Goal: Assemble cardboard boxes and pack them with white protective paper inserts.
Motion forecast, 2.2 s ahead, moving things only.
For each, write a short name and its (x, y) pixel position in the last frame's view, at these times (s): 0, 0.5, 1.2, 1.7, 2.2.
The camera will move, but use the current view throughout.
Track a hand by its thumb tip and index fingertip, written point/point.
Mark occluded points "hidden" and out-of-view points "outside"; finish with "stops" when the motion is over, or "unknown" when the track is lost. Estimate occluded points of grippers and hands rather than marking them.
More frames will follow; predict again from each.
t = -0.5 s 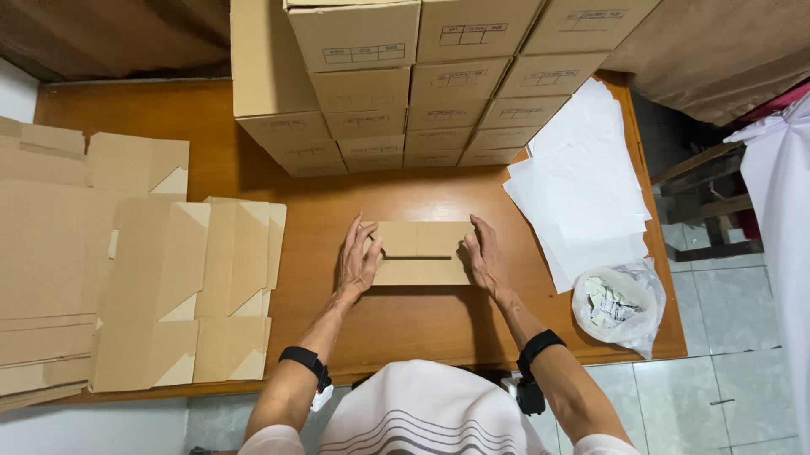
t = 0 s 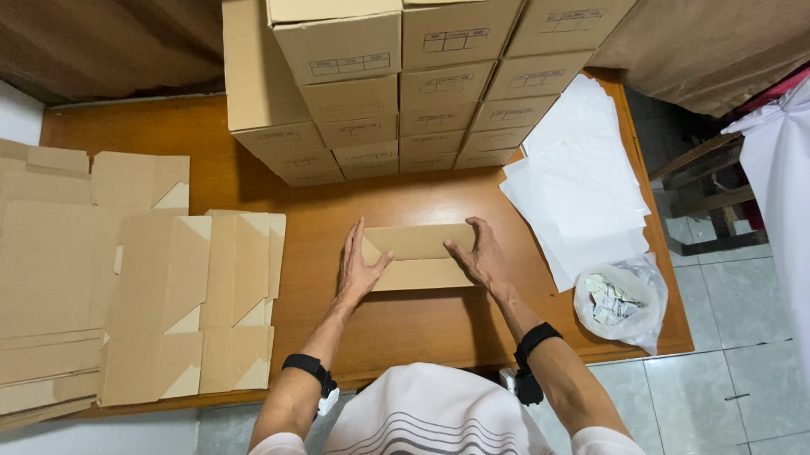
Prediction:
left hand: (392, 254)/(362, 218) (349, 238)/(355, 246) (363, 269)/(354, 256) (351, 266)/(349, 254) (388, 275)/(355, 248)
right hand: (448, 243)/(472, 220) (487, 231)/(479, 235) (473, 266)/(484, 273) (488, 262)/(486, 273) (527, 246)/(537, 233)

